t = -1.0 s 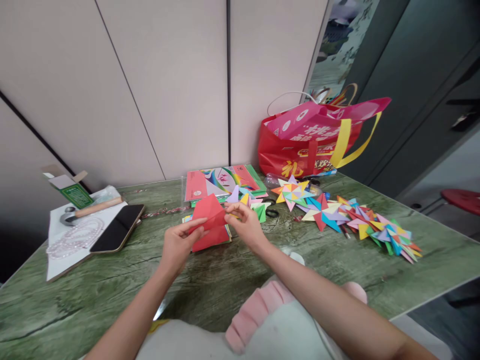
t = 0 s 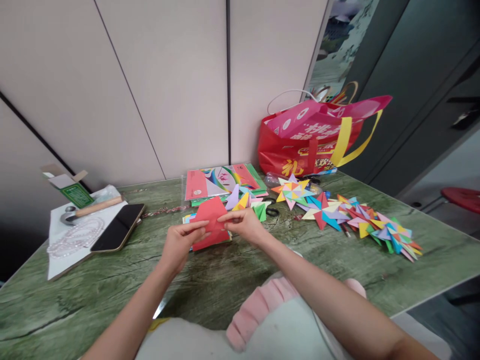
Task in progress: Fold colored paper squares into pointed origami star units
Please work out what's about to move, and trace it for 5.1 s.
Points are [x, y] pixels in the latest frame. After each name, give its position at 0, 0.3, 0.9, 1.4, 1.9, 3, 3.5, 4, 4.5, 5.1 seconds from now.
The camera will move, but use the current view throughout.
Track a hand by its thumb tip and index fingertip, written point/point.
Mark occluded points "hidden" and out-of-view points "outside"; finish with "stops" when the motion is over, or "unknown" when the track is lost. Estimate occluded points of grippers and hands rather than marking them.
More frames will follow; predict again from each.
red origami paper: [211, 223] [210, 223] [213, 230] [215, 240] [217, 248] [218, 247] [218, 251] [217, 249] [210, 242] [208, 242]
left hand: [208, 230]/[208, 223] [209, 230]/[207, 222] [214, 238]/[204, 209] [212, 231]/[208, 227] [217, 237]/[217, 233] [214, 235]/[218, 230] [215, 236]/[218, 234] [217, 234]/[220, 240] [208, 228]/[211, 228] [206, 225]/[209, 226]
right hand: [223, 226]/[217, 222] [223, 226]/[219, 220] [227, 215]/[221, 205] [216, 229]/[214, 225] [216, 226]/[217, 231] [213, 230]/[215, 229] [214, 230]/[216, 232] [217, 225]/[217, 225] [218, 228]/[219, 224] [214, 230]/[208, 228]

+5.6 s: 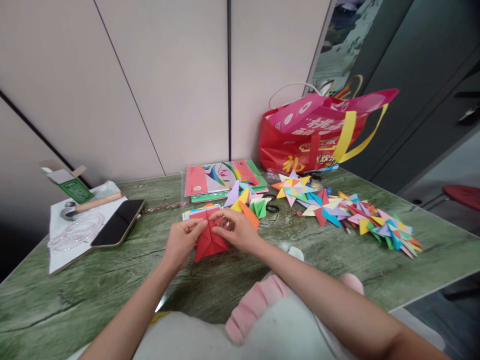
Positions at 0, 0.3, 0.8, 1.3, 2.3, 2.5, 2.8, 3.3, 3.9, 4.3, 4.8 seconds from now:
red origami paper: [209, 239] [209, 241] [209, 242] [209, 242] [212, 247] [213, 248] [213, 248] [216, 251] [216, 248] stops
left hand: [210, 223]/[213, 224] [214, 226]/[211, 225] [214, 226]/[210, 227] [214, 229]/[209, 228] [217, 234]/[219, 232] [219, 236]/[220, 233] [219, 234]/[218, 231] [221, 237]/[220, 242] [220, 233]/[213, 245] [220, 232]/[210, 246] [216, 229]/[209, 242]
right hand: [213, 229]/[210, 222] [212, 231]/[210, 222] [212, 233]/[210, 222] [211, 231]/[210, 224] [215, 220]/[216, 225] [215, 219]/[219, 227] [214, 219]/[210, 222] [212, 224]/[215, 229] [214, 225]/[218, 222] [214, 223]/[218, 222] [215, 232]/[215, 227]

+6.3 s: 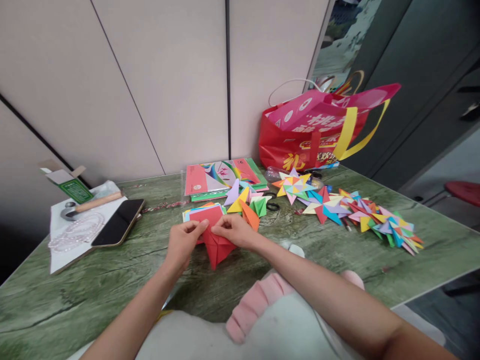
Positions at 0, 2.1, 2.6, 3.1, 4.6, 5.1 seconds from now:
red origami paper: [215, 245] [203, 234] [206, 235] [208, 235] [208, 232] [208, 230]
left hand: [211, 222]/[209, 231] [197, 213]/[196, 219] [203, 216]/[200, 225] [207, 219]/[208, 212] [209, 226]/[210, 211] [209, 221]/[212, 214]

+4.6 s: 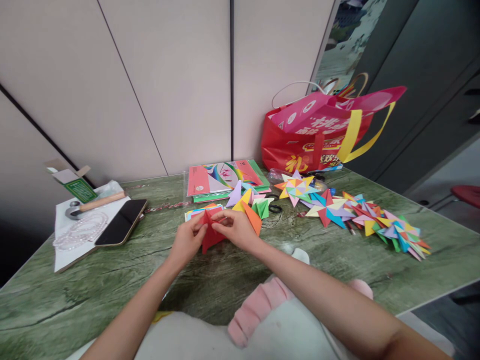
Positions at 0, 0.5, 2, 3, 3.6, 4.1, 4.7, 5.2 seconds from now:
red origami paper: [211, 233] [210, 231] [215, 237] [215, 235] [213, 236] [211, 241] [214, 243] [215, 245]
left hand: [211, 227]/[213, 212] [212, 222]/[214, 215] [213, 225]/[214, 219] [216, 227]/[211, 225] [213, 226]/[209, 224] [215, 228]/[213, 237] [219, 231]/[215, 243] [219, 231]/[211, 246]
right hand: [213, 225]/[211, 221] [215, 221]/[215, 224] [216, 218]/[219, 216] [215, 221]/[216, 216] [214, 222]/[213, 218] [211, 223]/[211, 220] [211, 221]/[215, 227] [208, 225]/[219, 231]

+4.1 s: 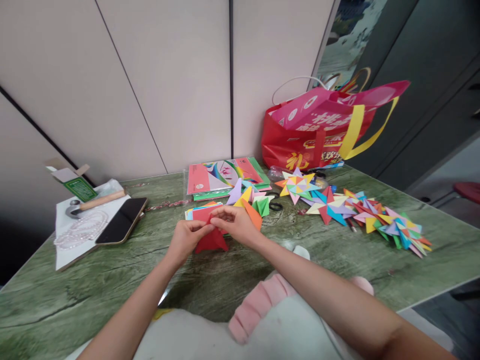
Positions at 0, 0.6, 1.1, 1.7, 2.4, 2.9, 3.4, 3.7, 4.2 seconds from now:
red origami paper: [211, 239] [214, 241] [215, 243] [211, 242] [210, 234] [207, 229] [204, 224] [206, 221] [207, 221]
left hand: [215, 226]/[213, 235] [219, 229]/[215, 240] [219, 229]/[212, 244] [214, 224]/[209, 232] [214, 226]/[207, 229] [211, 222]/[205, 222] [212, 223]/[207, 220] [213, 226]/[211, 219] [213, 221]/[213, 223]
right hand: [211, 221]/[211, 218] [211, 219]/[215, 225] [208, 223]/[219, 229] [209, 224]/[213, 221] [213, 224]/[216, 220] [217, 225]/[211, 221] [213, 227]/[214, 218] stops

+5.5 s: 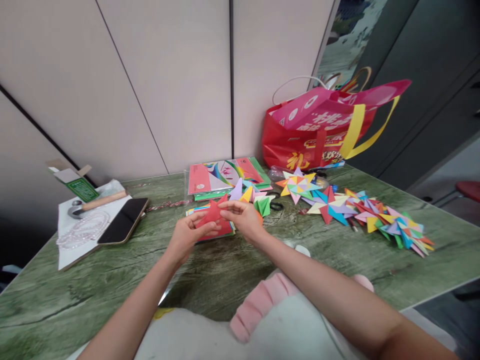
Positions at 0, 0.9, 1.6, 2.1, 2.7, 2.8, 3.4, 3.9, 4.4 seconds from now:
red origami paper: [211, 215] [211, 214] [212, 216] [211, 217] [212, 218] [212, 218] [216, 220] [218, 223] [214, 220]
left hand: [215, 223]/[212, 214] [217, 224]/[211, 208] [216, 224]/[210, 216] [216, 226]/[212, 219] [216, 227]/[210, 221] [216, 226]/[210, 222] [222, 232]/[217, 232] [226, 235]/[216, 238] [219, 227]/[219, 228]
right hand: [220, 214]/[219, 208] [221, 212]/[220, 208] [219, 214]/[216, 212] [216, 221]/[215, 212] [216, 226]/[214, 214] [217, 224]/[215, 214] [215, 221]/[217, 206] [215, 218]/[214, 213] [217, 209]/[215, 213]

